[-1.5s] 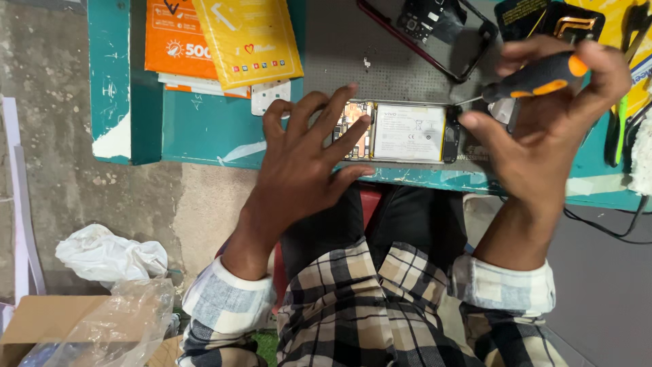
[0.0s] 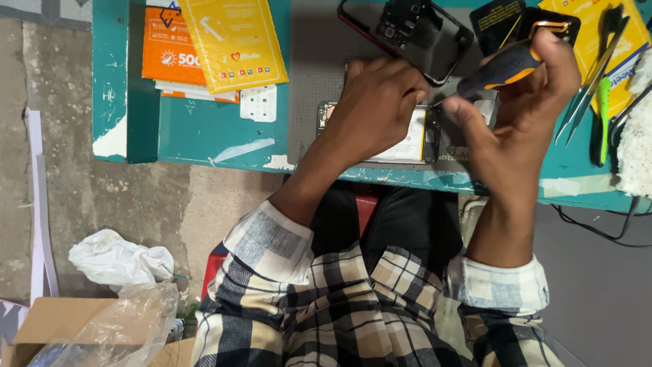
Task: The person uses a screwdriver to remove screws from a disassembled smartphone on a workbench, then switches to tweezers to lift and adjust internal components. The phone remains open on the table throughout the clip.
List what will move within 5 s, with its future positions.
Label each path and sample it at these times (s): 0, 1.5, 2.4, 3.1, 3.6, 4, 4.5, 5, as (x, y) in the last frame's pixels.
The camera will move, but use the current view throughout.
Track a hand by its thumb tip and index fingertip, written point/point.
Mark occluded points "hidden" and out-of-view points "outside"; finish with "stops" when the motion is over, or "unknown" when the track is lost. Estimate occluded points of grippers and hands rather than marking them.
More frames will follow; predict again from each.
black and orange screwdriver: (493, 73) (576, 80) (517, 104) (494, 89) (483, 70) (488, 65) (502, 72) (508, 70)
left hand: (420, 95)/(417, 97) (426, 101)/(425, 98) (360, 63)/(351, 60) (351, 54)/(350, 54) (393, 90)/(407, 77) (392, 89)/(405, 78) (396, 92)/(408, 80) (401, 93)/(417, 75)
right hand: (446, 103)/(538, 54) (506, 93)/(636, 78) (469, 108)/(566, 103) (466, 97)/(529, 81) (442, 111)/(516, 63) (469, 89)/(503, 37) (456, 99)/(525, 29) (475, 76)/(552, 20)

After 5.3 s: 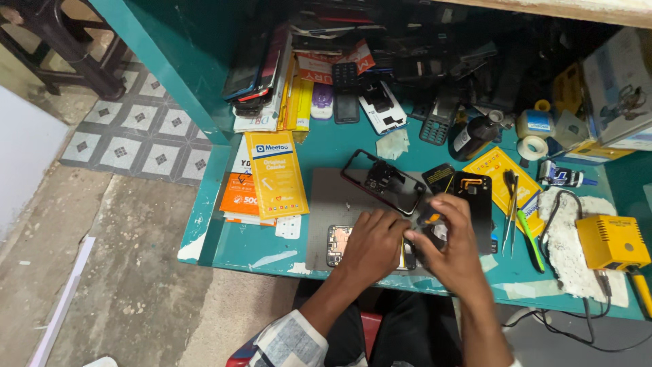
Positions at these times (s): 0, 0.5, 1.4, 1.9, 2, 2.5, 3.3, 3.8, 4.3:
black and orange screwdriver: (429, 216) (435, 208) (430, 210) (442, 207) (441, 211) (440, 207) (441, 208) (474, 221) (468, 225)
left hand: (401, 235)/(408, 223) (405, 234)/(410, 226) (401, 228)/(410, 223) (402, 230)/(409, 226) (403, 232)/(407, 229) (409, 234)/(408, 232) (403, 237)/(402, 232) (403, 223)/(397, 221) (340, 198)/(337, 198)
right hand: (408, 230)/(434, 196) (427, 222)/(449, 185) (414, 228)/(441, 197) (433, 228)/(455, 191) (418, 232)/(453, 199) (429, 225)/(454, 193) (424, 223)/(458, 185) (450, 219)/(512, 206) (447, 231)/(506, 219)

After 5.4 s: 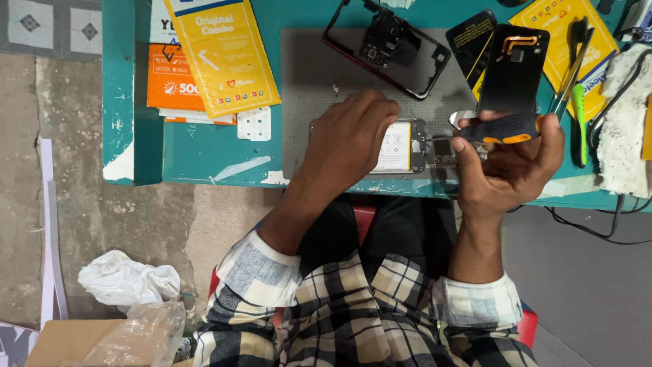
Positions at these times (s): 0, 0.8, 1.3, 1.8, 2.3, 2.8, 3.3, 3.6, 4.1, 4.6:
black and orange screwdriver: (491, 131) (485, 128) (463, 117) (453, 123) (460, 109) (461, 108) (461, 107) (458, 110) (463, 108) (466, 104)
left hand: (394, 119)/(392, 113) (395, 121)/(396, 111) (392, 126)/(392, 115) (390, 131)/(407, 117) (400, 132)/(417, 117) (410, 133)/(418, 119) (411, 131)/(419, 120) (413, 131)/(418, 121) (408, 137)/(418, 129) (410, 136)/(419, 130)
right hand: (457, 136)/(549, 124) (449, 133)/(530, 117) (440, 129)/(488, 95) (441, 126)/(484, 99) (427, 126)/(480, 80) (436, 134)/(485, 87) (428, 134)/(479, 85) (424, 138)/(480, 93) (446, 131)/(486, 84) (432, 128)/(489, 84)

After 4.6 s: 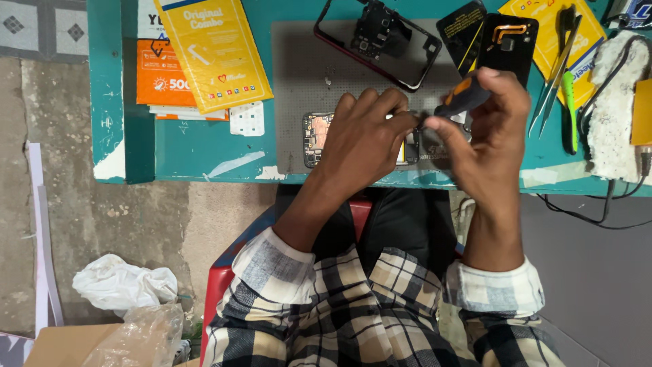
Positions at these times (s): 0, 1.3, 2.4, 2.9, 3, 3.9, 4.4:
black and orange screwdriver: (461, 99) (459, 110) (452, 105) (455, 104) (457, 108) (470, 106) (526, 110)
left hand: (405, 132)/(414, 125) (409, 132)/(413, 129) (415, 141)/(405, 123) (411, 133)/(410, 129) (410, 133)/(414, 127) (413, 137)/(418, 131) (418, 139)/(416, 130)
right hand: (427, 124)/(483, 78) (425, 133)/(487, 88) (427, 135)/(472, 63) (446, 130)/(475, 79) (429, 137)/(482, 81) (451, 133)/(496, 79) (493, 120)/(584, 93)

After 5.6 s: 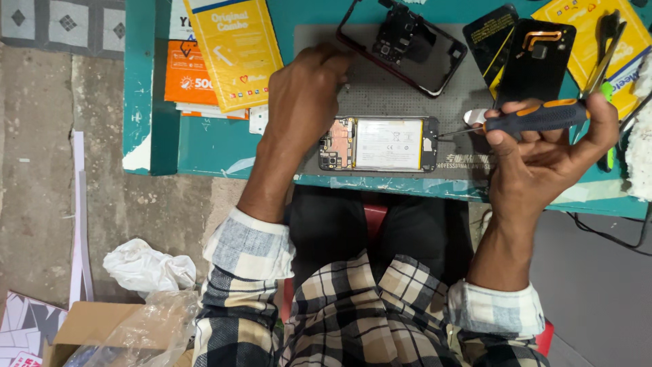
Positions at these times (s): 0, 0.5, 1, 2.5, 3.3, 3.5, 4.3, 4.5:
black and orange screwdriver: (525, 119) (507, 123) (488, 125) (458, 104) (464, 127) (466, 136) (454, 132) (454, 129)
left hand: (331, 79)/(350, 58) (412, 162)/(413, 120) (411, 170)/(408, 121) (413, 167)/(407, 123) (414, 183)/(412, 146) (414, 182)/(414, 145) (414, 174)/(414, 139) (415, 173)/(414, 135)
right hand: (491, 132)/(586, 110) (473, 131)/(565, 116) (458, 129)/(531, 111) (436, 124)/(477, 86) (450, 149)/(486, 107) (432, 148)/(482, 108) (426, 137)/(478, 99) (445, 149)/(469, 111)

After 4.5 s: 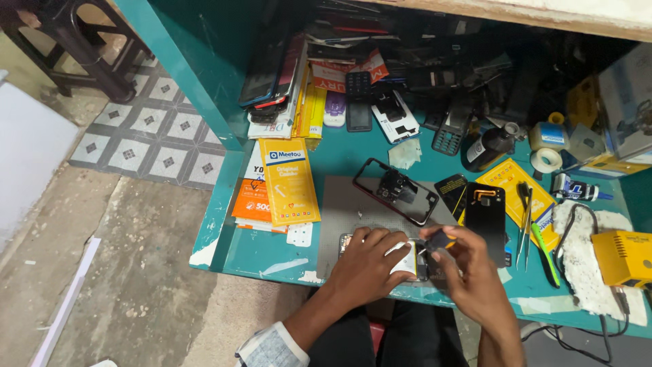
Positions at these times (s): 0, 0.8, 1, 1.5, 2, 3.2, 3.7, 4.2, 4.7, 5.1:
left hand: (412, 279)/(408, 248) (414, 278)/(410, 247) (412, 278)/(408, 246) (411, 280)/(407, 249) (410, 282)/(406, 251) (413, 277)/(406, 245) (410, 273)/(406, 250) (407, 264)/(411, 261) stops
right hand: (432, 257)/(444, 227) (428, 257)/(444, 221) (419, 246)/(436, 215) (433, 253)/(445, 220) (419, 262)/(442, 226) (429, 254)/(457, 219) (433, 253)/(454, 217) (420, 260)/(451, 225) (436, 260)/(450, 233) (432, 262)/(450, 226)

